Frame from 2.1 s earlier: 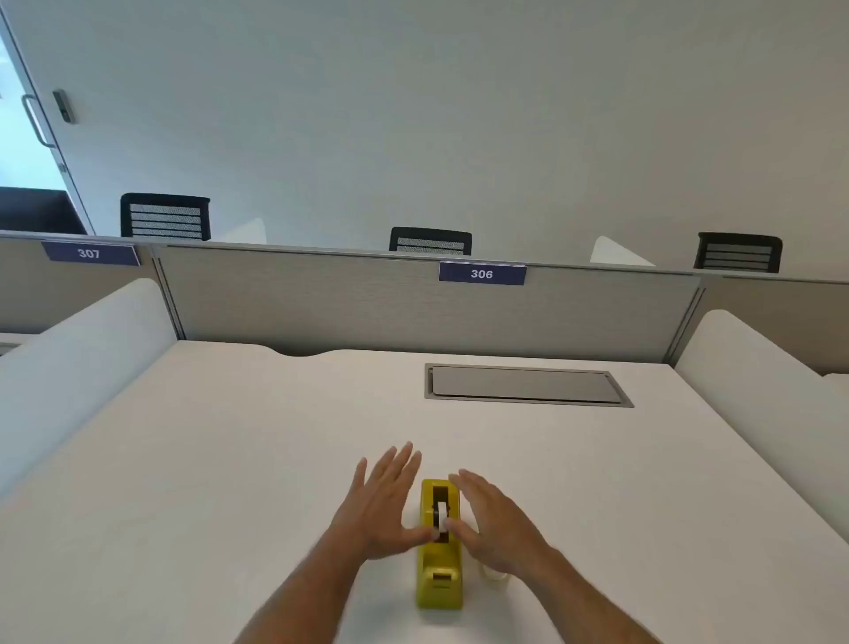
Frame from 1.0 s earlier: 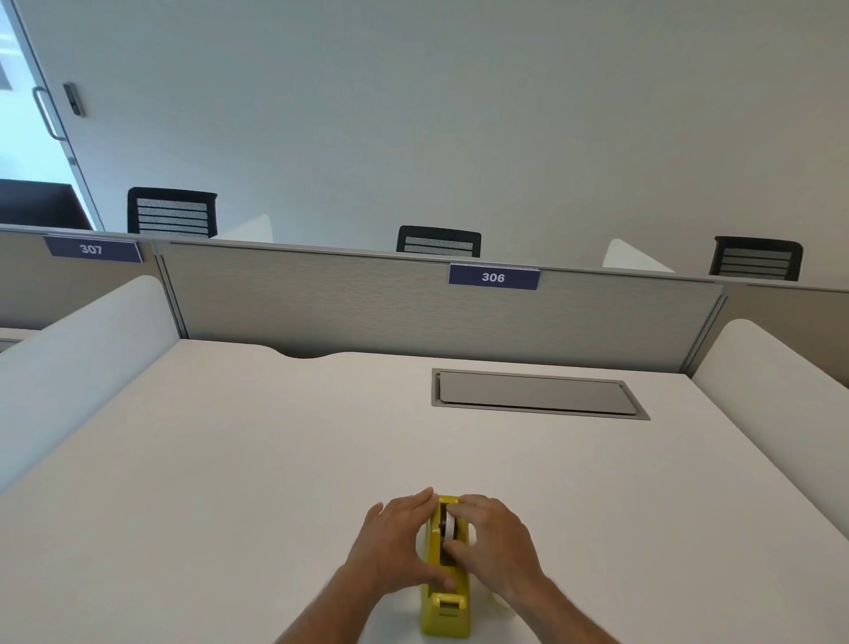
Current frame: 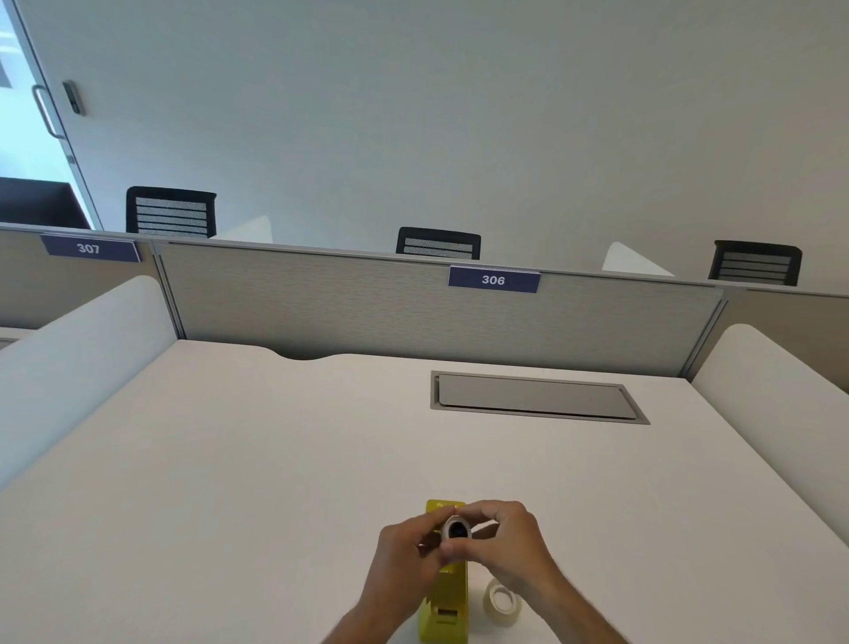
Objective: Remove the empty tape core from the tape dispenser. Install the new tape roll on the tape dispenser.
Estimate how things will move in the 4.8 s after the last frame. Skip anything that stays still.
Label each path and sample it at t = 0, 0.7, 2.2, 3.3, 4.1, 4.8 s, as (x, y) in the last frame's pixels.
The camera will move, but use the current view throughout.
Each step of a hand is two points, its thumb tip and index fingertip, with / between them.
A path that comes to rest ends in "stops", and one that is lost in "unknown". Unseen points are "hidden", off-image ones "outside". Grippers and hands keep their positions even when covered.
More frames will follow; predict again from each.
empty white tape core: (456, 530) (459, 540) (467, 530) (504, 556) hidden hidden
roll of clear tape: (501, 603) (501, 603) (501, 603) (501, 603) (488, 561) (475, 546)
left hand: (452, 550)/(465, 510) (462, 545)/(472, 516) (459, 546)/(470, 512) (455, 549)/(448, 512) (455, 554)/(453, 521) (459, 553)/(467, 521)
right hand: (441, 554)/(448, 523) (457, 544)/(456, 526) (467, 527)/(466, 517) (522, 548)/(517, 558) (476, 582)/(482, 544) (470, 556)/(468, 529)

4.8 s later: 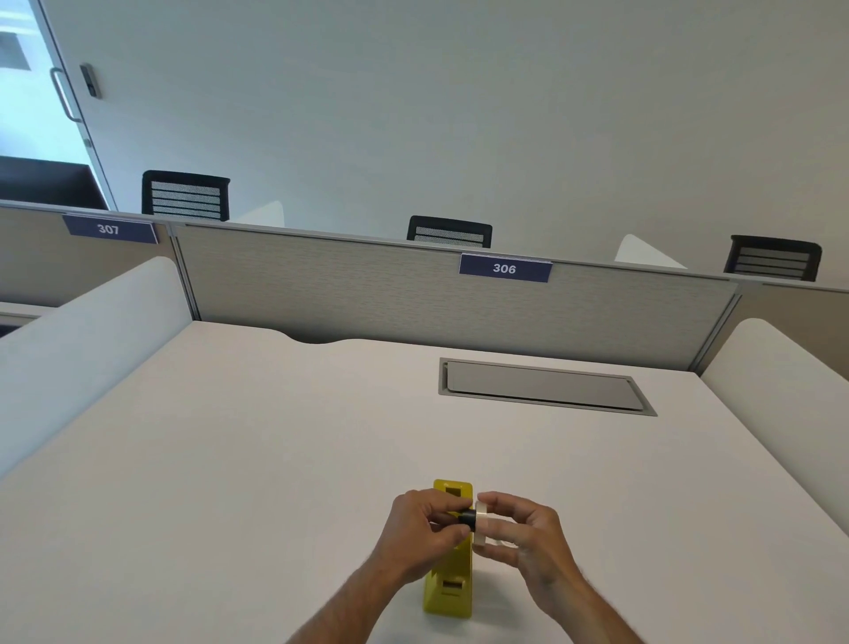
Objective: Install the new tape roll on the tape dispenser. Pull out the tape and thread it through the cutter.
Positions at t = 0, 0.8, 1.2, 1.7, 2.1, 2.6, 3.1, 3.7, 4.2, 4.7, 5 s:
roll of clear tape: (480, 523) (469, 525) (460, 516) (454, 510) (454, 510) (453, 517) stops
black dispenser spindle: (467, 518) (462, 520) (455, 515) (449, 510) (449, 511) (449, 517) stops
left hand: (465, 530)/(473, 500) (454, 534)/(476, 503) (455, 536)/(457, 491) (455, 556)/(438, 478) (453, 557)/(443, 481) (453, 557)/(443, 483) (452, 530)/(455, 492) (458, 538)/(455, 497) (463, 534)/(455, 499) stops
right hand: (476, 531)/(474, 507) (461, 552)/(465, 505) (450, 543)/(457, 501) (446, 539)/(449, 500) (445, 536)/(447, 494) (450, 539)/(447, 490) (445, 532)/(443, 508) (453, 518)/(445, 514) (452, 523)/(447, 511) (454, 519)/(451, 514) (457, 511)/(452, 507)

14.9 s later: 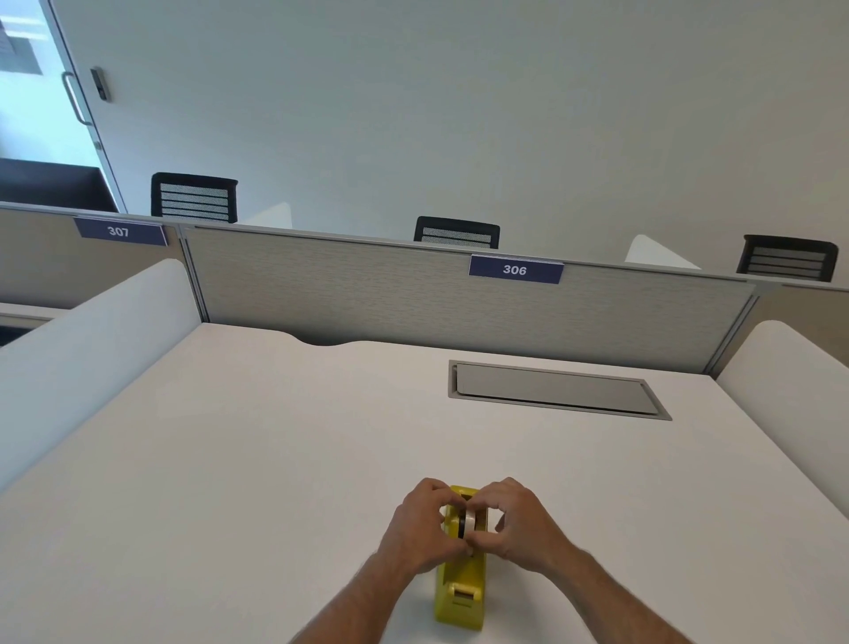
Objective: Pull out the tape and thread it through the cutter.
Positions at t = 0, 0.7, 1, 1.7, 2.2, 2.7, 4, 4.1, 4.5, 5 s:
right hand: (468, 538)/(460, 510) (470, 517)/(462, 512) (466, 526)/(464, 515) (468, 519)/(461, 514) (467, 525)/(462, 522) (468, 530)/(463, 521) (467, 524)/(467, 527) stops

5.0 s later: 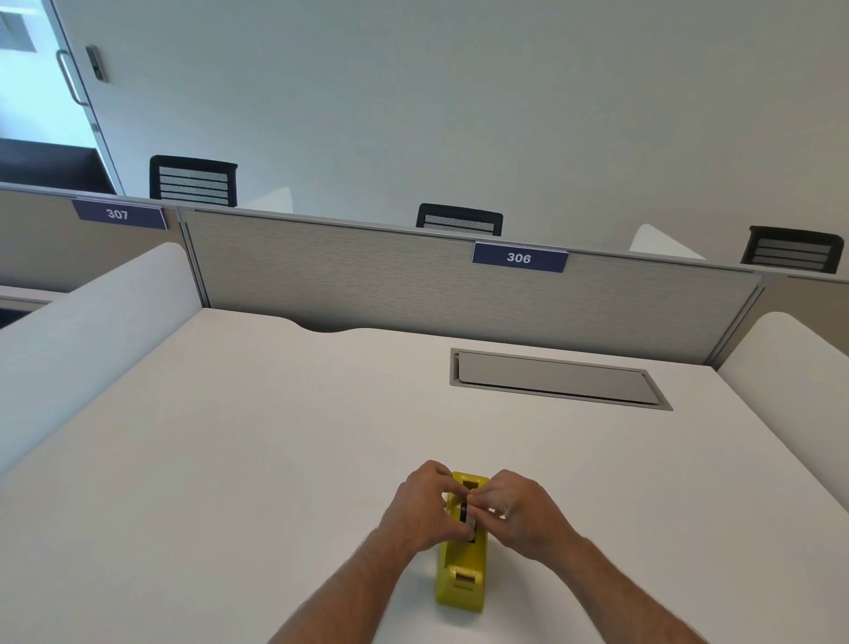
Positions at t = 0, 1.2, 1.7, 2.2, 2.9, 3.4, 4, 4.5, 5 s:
left hand: (481, 533)/(470, 494) (479, 534)/(470, 494) (479, 535)/(471, 494) (478, 536)/(470, 492) (463, 563)/(459, 479) stops
right hand: (472, 509)/(466, 509) (471, 506)/(468, 515) (472, 496)/(472, 502) (477, 481)/(478, 491) (476, 507)/(478, 512) (468, 538)/(471, 542) (467, 581)/(473, 582) (467, 608)/(472, 603) (470, 613)/(473, 604)

